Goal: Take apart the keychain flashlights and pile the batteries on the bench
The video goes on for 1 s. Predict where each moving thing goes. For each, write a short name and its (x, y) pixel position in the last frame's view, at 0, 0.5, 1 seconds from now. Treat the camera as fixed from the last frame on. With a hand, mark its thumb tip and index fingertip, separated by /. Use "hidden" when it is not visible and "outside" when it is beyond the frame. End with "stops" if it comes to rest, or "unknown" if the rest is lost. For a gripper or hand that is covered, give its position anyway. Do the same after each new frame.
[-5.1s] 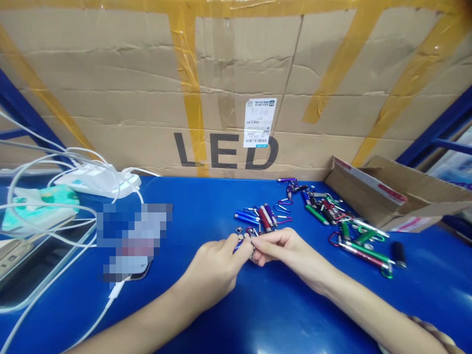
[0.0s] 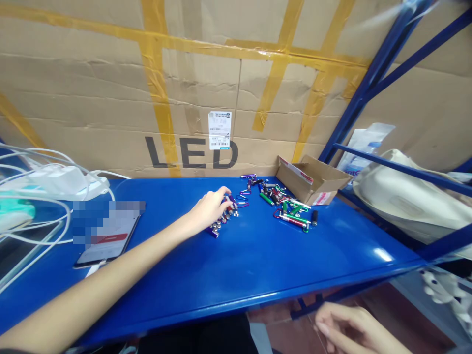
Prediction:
blue keychain flashlight: (231, 201) (226, 197) (264, 233)
left hand: (230, 202)/(233, 197) (231, 197)/(236, 194) (257, 217)/(261, 213)

